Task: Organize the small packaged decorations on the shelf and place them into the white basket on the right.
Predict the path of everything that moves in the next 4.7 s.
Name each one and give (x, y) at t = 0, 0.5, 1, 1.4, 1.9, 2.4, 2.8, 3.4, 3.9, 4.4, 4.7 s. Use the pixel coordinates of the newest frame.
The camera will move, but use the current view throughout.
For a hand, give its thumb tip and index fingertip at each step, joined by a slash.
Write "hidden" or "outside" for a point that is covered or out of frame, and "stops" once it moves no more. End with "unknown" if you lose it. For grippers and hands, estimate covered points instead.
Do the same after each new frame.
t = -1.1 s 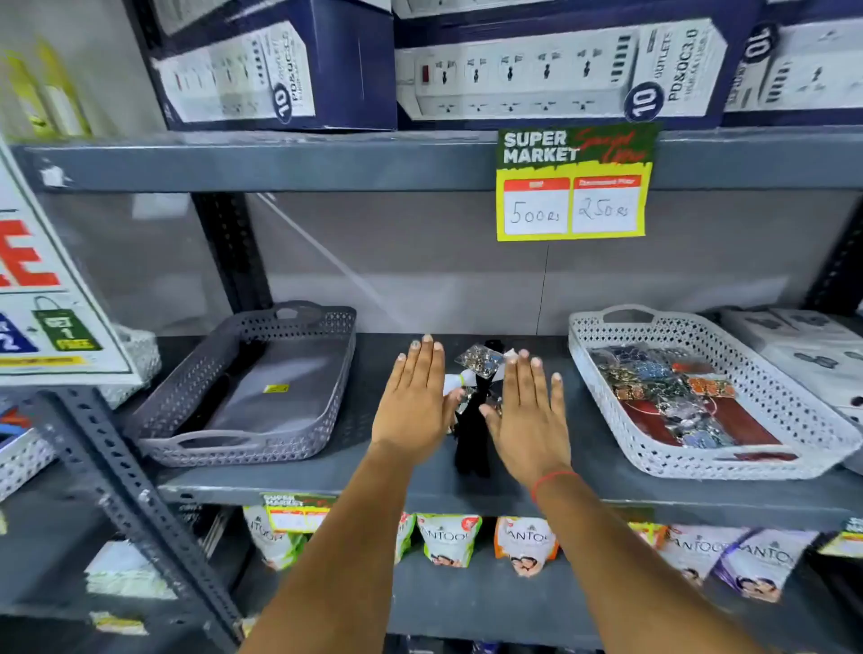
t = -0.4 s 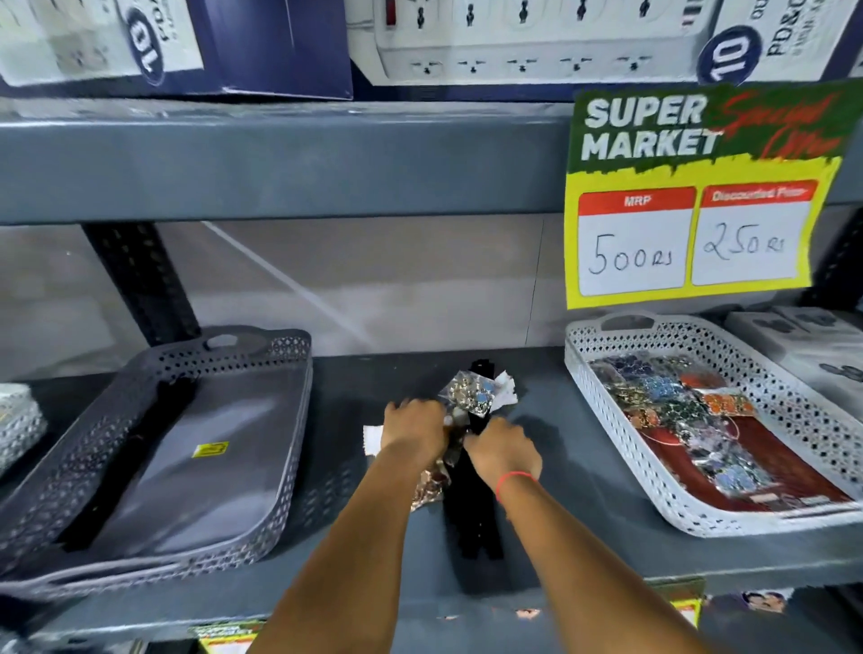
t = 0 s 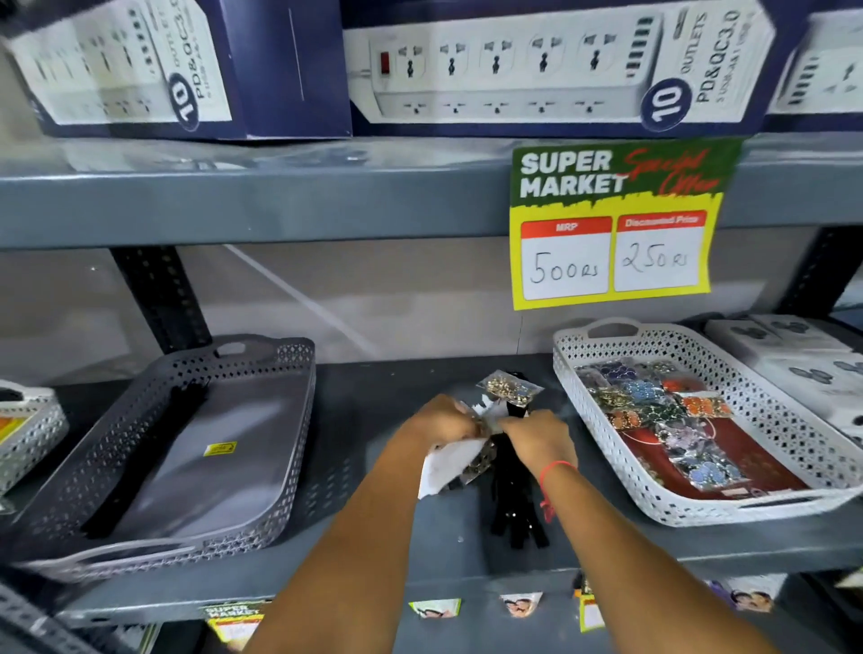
black zipper bundle: (514, 469) (519, 441) (440, 429) (360, 462) stops
white zipper bundle: (454, 450) (414, 462) (345, 436) (331, 449) (324, 482) stops
packet of gold buttons: (511, 388) (511, 388) (511, 388) (511, 388) (511, 388) (511, 388) (511, 388) (472, 415) (544, 436) (547, 445) (547, 445)
packet of blue and gold buttons: hidden hidden (406, 414) (406, 414) (406, 414) (406, 414) (406, 414) (406, 410) (488, 439) stops
packet of brown buttons: hidden hidden (414, 470) (414, 470) (431, 471) (503, 495) (491, 498) (491, 498) (491, 498) (491, 499) (500, 509)
packet of pale blue buttons: hidden hidden (460, 498) (460, 498) (469, 507) (566, 499) stops
left hand: (485, 436)/(472, 440) (446, 446)/(432, 447) (366, 411)/(351, 426) (328, 453)/(336, 445) (430, 469)/(415, 458) (491, 499)/(480, 490) (446, 428)/(415, 426) (418, 432)/(395, 432) (462, 441)/(466, 438) (479, 488)/(456, 494) (478, 498)/(463, 489)
right hand: (497, 420)/(520, 428) (514, 417)/(520, 409) (420, 409)/(435, 411) (379, 439)/(369, 449) (477, 499)/(483, 496) (579, 472)/(570, 458) (509, 414)/(510, 407) (474, 427)/(481, 414) (557, 419)/(556, 405) (587, 481)/(581, 466) (577, 513)/(571, 488)

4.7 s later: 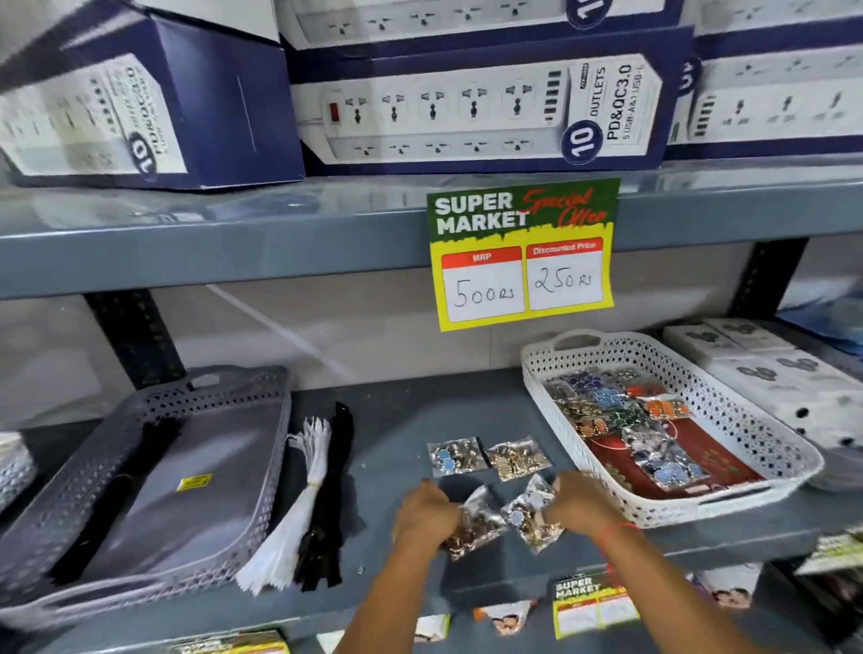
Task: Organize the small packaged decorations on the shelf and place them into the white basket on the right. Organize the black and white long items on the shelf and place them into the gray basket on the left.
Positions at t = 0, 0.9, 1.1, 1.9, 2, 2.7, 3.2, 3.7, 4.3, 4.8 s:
white zipper bundle: (298, 510) (298, 510) (298, 510) (298, 510) (298, 510) (298, 510) (298, 510) (298, 510) (298, 510) (305, 477)
packet of gold buttons: (518, 457) (518, 457) (518, 457) (506, 459) (506, 460) (491, 469) (663, 396) (709, 458) hidden hidden
packet of blue and gold buttons: (457, 456) (457, 456) (457, 456) (465, 455) (462, 460) (443, 465) (612, 401) (639, 477) hidden hidden
packet of brown buttons: (473, 522) (628, 426) (615, 439) hidden hidden hidden hidden hidden hidden hidden
packet of pale blue buttons: (534, 512) (693, 416) (684, 424) hidden hidden hidden hidden hidden hidden hidden
left hand: (452, 513)/(438, 505) (605, 421)/(602, 407) (583, 421)/(572, 395) (456, 452)/(441, 449) (448, 458)/(438, 450) (417, 468)/(423, 447) (569, 402)/(584, 383) (605, 449)/(590, 436) (491, 400)/(487, 391) (298, 506)/(301, 497)
right hand: (547, 521)/(542, 496) (702, 416)/(698, 412) (704, 420)/(702, 425) (525, 453)/(521, 446) (531, 456)/(525, 440) (504, 470)/(512, 460) (659, 391)/(652, 378) (723, 444)/(697, 428) (606, 386)/(591, 383) (356, 490)/(351, 487)

